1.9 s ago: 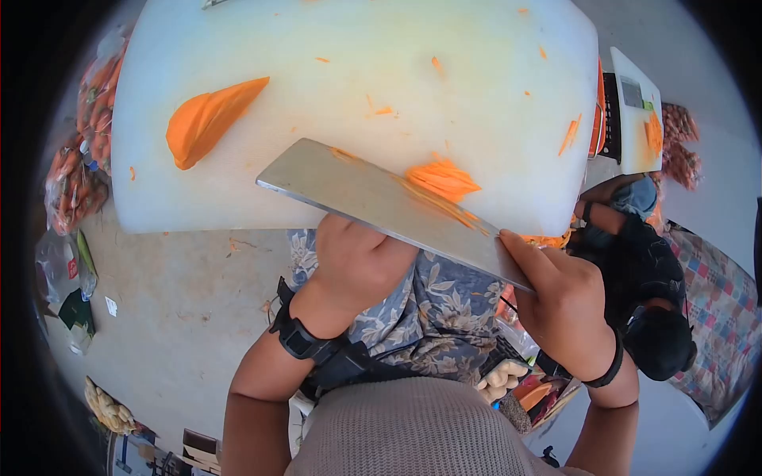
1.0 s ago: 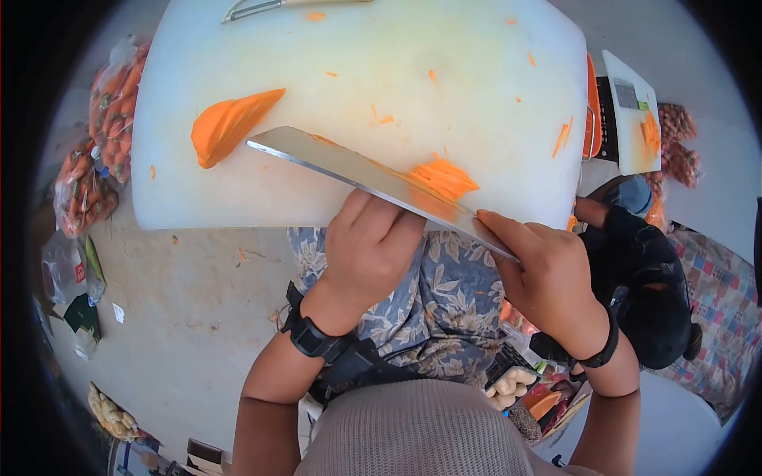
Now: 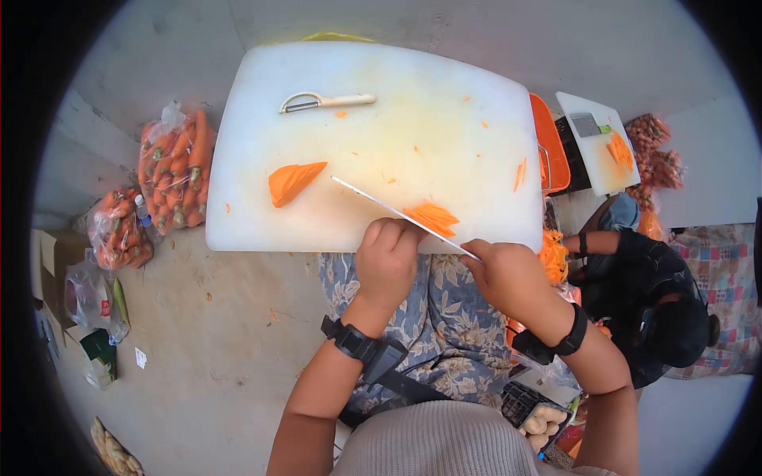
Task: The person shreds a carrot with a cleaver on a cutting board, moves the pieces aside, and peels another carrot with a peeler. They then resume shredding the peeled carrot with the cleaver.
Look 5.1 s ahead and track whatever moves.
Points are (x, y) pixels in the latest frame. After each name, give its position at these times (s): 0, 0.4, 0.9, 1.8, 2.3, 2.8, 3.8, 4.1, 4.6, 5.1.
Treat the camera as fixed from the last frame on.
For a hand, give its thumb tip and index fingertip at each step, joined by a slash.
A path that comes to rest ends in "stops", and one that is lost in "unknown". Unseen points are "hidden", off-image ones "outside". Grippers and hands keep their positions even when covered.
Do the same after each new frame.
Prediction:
steel cleaver: (399, 214) (404, 177) (415, 216) (537, 143) (505, 154) stops
stack of carrot slices: (293, 182) (293, 182) (293, 182) (303, 179) (354, 186) (426, 214) (422, 212) (419, 213) (423, 215) (427, 221)
small pile of carrot strips: (431, 218) (418, 219) (457, 219) (571, 183) hidden hidden hidden hidden hidden hidden
left hand: (417, 235)/(419, 228) (416, 225)/(414, 222) (314, 203)/(268, 165) (309, 194)/(283, 155) (347, 202)/(342, 174) (413, 228)/(418, 199) (415, 225)/(408, 182) (418, 226)/(416, 197) (416, 228)/(415, 196) (417, 235)/(421, 201)
right hand: (468, 261)/(470, 252) (453, 237)/(462, 229) (453, 256)/(456, 260) (543, 190)/(544, 194) (511, 189)/(514, 203) stops

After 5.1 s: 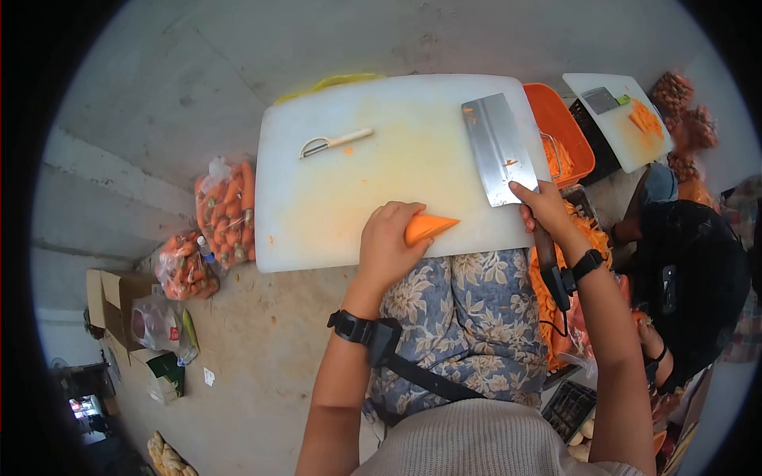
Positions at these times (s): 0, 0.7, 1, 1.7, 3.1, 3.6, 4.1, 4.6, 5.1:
steel cleaver: (499, 150) (498, 150) (487, 143) (445, 255) (422, 262) (394, 239) (431, 245) (401, 247) (392, 239)
stack of carrot slices: (429, 227) (430, 221) (427, 221) (434, 223) (440, 229) (422, 207) stops
left hand: (425, 241)/(421, 210) (424, 237)/(420, 226) (423, 239)/(418, 230) (422, 260)/(420, 247) (429, 280)/(427, 260) (413, 244)/(415, 231) (415, 248)/(416, 234) (418, 253)/(419, 244) (416, 244)/(415, 229)
right hand: (510, 186)/(520, 199) (509, 186)/(518, 201) (507, 195)/(511, 199) (535, 262)/(501, 233) (521, 252)/(485, 223) (497, 237)/(463, 213) (525, 247)/(494, 220) (510, 242)/(471, 214) (497, 238)/(462, 215)

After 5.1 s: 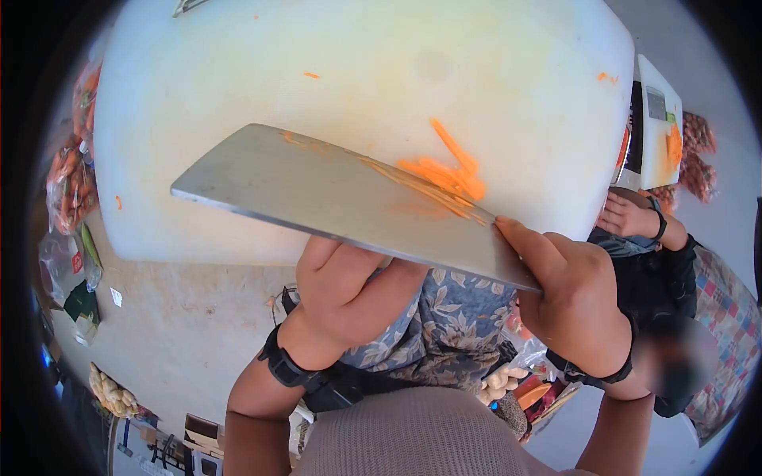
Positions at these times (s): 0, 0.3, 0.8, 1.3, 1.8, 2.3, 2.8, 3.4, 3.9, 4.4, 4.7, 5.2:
steel cleaver: (351, 202) (382, 244) (358, 192) (377, 209) (393, 239) (363, 214) (400, 242) (355, 199) (372, 201) (371, 214) (374, 222) (370, 164)
stack of carrot slices: (443, 177) (446, 193) (443, 181) (447, 182) (445, 187) (443, 177) (442, 188) (442, 183) (440, 185) (443, 186) (440, 187) (443, 206)
left hand: (410, 255)/(424, 238) (400, 271)/(410, 255) (410, 252)/(423, 238) (406, 252)/(417, 240) (392, 259)/(406, 249) (399, 260)/(410, 243) (398, 268)/(407, 251) (404, 249)/(418, 235) (404, 251)/(417, 242) (402, 257)/(422, 242) (392, 256)/(413, 243) (419, 240)/(420, 225)
right hand: (541, 281)/(509, 223) (565, 334)/(548, 262) (547, 290)/(516, 232) (551, 298)/(523, 240) (569, 331)/(548, 275) (545, 304)/(517, 234) (561, 346)/(549, 279) (536, 295)/(511, 235) (543, 296)/(515, 249) (554, 337)/(541, 280) (549, 320)/(532, 276) (504, 267)/(501, 240)

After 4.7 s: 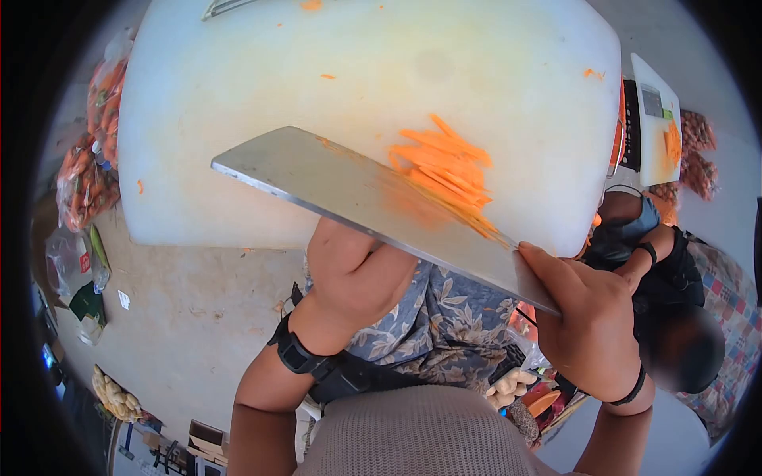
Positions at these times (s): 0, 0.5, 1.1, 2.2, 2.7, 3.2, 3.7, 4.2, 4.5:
steel cleaver: (383, 208) (379, 154) (373, 104) (408, 208) (371, 157) (404, 178) (383, 155) (388, 164) (390, 161)
stack of carrot slices: (443, 171) (446, 187) (441, 204) (446, 172) (441, 177) (443, 178) (442, 178) (445, 186) (441, 185)
left hand: (400, 238)/(419, 222) (425, 220)/(425, 203) (429, 213)/(435, 192) (413, 230)/(414, 220) (420, 223)/(425, 215) (416, 227)/(424, 213) (421, 230)/(426, 218) (423, 227)/(425, 211) (423, 223)/(429, 210)
right hand: (552, 300)/(533, 254) (506, 249)/(502, 224) (481, 212)/(486, 203) (550, 307)/(541, 271) (507, 248)/(499, 223) (542, 303)/(536, 266) (519, 264)/(511, 241) (524, 294)/(524, 268) (526, 291)/(524, 268)

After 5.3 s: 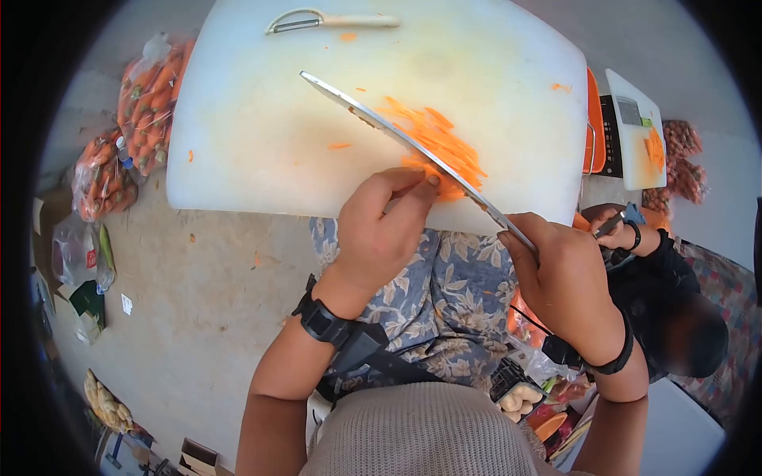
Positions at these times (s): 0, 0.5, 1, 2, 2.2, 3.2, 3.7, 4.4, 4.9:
steel cleaver: (407, 142) (396, 120) (418, 142) (431, 132) (431, 129) (428, 122) (415, 136) (440, 137) (428, 141)
right hand: (516, 247)/(512, 233) (472, 208)/(481, 202) (502, 240)/(511, 235) (499, 237)/(513, 240) (496, 237)/(514, 241) (501, 232)/(519, 240) (489, 236)/(503, 238) (494, 241)/(511, 248) (488, 238)/(501, 244)

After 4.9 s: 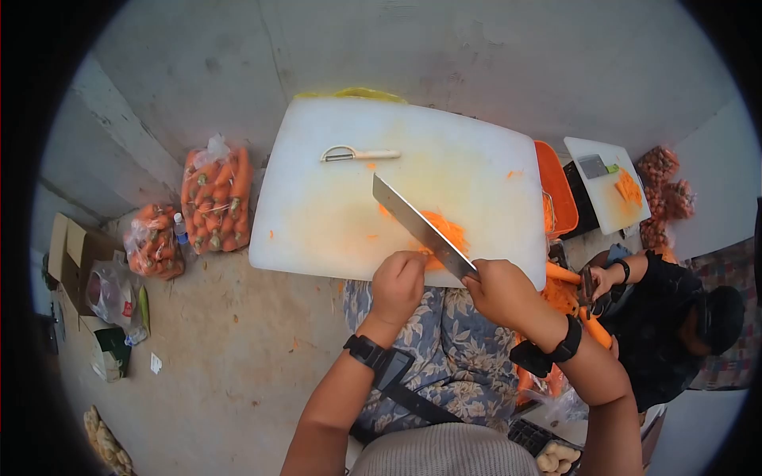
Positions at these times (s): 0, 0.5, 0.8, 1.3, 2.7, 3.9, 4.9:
steel cleaver: (420, 226) (411, 209) (429, 216) (418, 225) (408, 235) (396, 220) (412, 227)
right hand: (466, 280)/(478, 284) (451, 264)/(461, 267) (463, 272)/(472, 274) (463, 275)/(469, 275) (459, 290)/(466, 287) (446, 283)/(447, 278) (462, 287)/(465, 282)

